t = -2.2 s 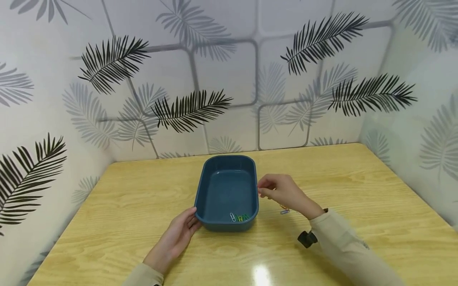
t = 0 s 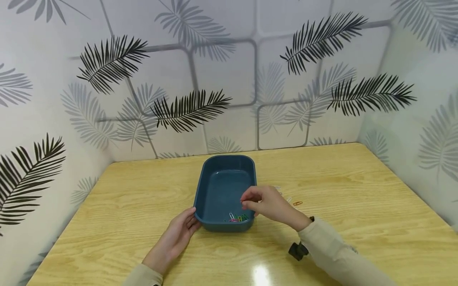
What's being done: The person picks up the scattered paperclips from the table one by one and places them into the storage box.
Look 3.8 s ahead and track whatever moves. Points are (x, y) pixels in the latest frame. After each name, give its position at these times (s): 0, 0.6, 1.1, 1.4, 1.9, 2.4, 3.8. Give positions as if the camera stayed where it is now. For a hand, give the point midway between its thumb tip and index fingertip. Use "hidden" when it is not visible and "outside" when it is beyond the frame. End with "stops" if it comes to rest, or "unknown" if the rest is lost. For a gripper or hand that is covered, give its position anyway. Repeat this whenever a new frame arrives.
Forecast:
white paperclip: (279, 190) (279, 190) (279, 190) (277, 191) (275, 192) (272, 194) (267, 188)
right hand: (243, 199) (251, 189) (266, 175) (271, 177) (269, 184) (270, 190) (265, 184)

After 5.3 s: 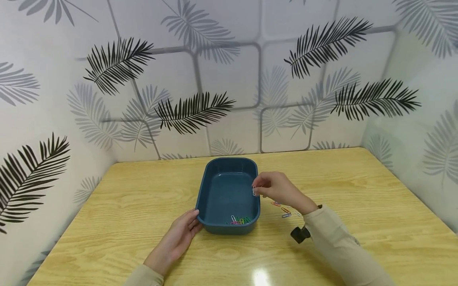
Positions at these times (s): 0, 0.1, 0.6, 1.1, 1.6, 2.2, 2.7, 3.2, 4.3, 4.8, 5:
white paperclip: (254, 191) (252, 193) (246, 202) (243, 203) hidden hidden hidden hidden hidden hidden hidden
right hand: (253, 187) (251, 188) (246, 196) (244, 196) (242, 196) (248, 190) (265, 180) (280, 187) (282, 198) (283, 197) (283, 194)

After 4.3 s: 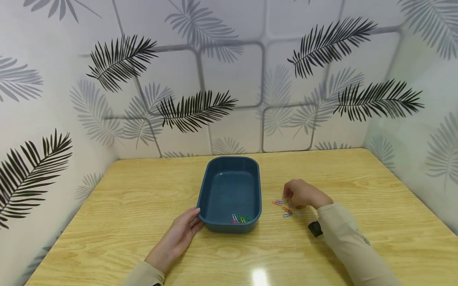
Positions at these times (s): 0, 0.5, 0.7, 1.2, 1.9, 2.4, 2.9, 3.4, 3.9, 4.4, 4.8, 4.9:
white paperclip: (289, 202) (289, 201) (288, 200) (287, 198) (286, 197) (285, 195) (280, 193) (275, 189) (267, 189) (255, 202) (250, 204) (249, 204)
right hand: (283, 198) (285, 197) (285, 194) (285, 193) (285, 192) (284, 192) (278, 189) (272, 185) (265, 185) (254, 194) (249, 198) (249, 198)

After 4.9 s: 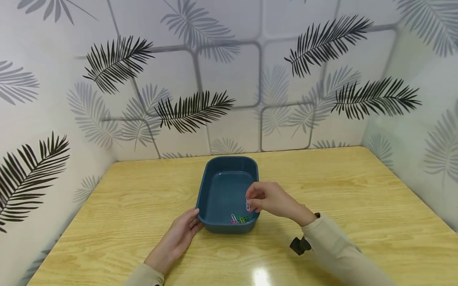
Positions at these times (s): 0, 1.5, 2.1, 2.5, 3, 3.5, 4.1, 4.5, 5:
orange paperclip: (300, 206) (300, 206) (300, 206) (300, 206) (300, 206) (298, 204) (297, 201) (294, 199) (290, 195)
right hand: (247, 197) (250, 193) (266, 180) (280, 185) (294, 195) (295, 200) (292, 196) (291, 194) (288, 191)

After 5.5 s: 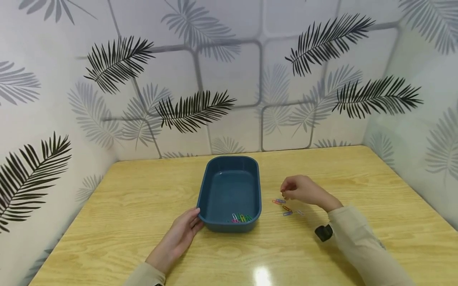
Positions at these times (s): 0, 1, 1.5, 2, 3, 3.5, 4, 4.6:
orange paperclip: (283, 194) (268, 194) (256, 201) (251, 205) hidden hidden hidden hidden
right hand: (280, 189) (267, 189) (256, 196) (251, 201) (250, 202) (258, 191) (271, 185) (287, 196)

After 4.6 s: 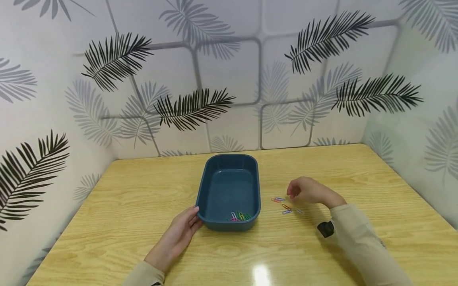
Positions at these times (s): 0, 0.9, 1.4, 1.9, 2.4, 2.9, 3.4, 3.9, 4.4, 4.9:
white paperclip: (300, 211) (298, 210) (298, 209) (297, 208) (294, 206) (287, 203) (280, 197) (274, 193) (267, 195) (256, 201)
right hand: (287, 195) (293, 203) (294, 203) (294, 202) (295, 200) (284, 198) (278, 193) (271, 189) (264, 189) (256, 192)

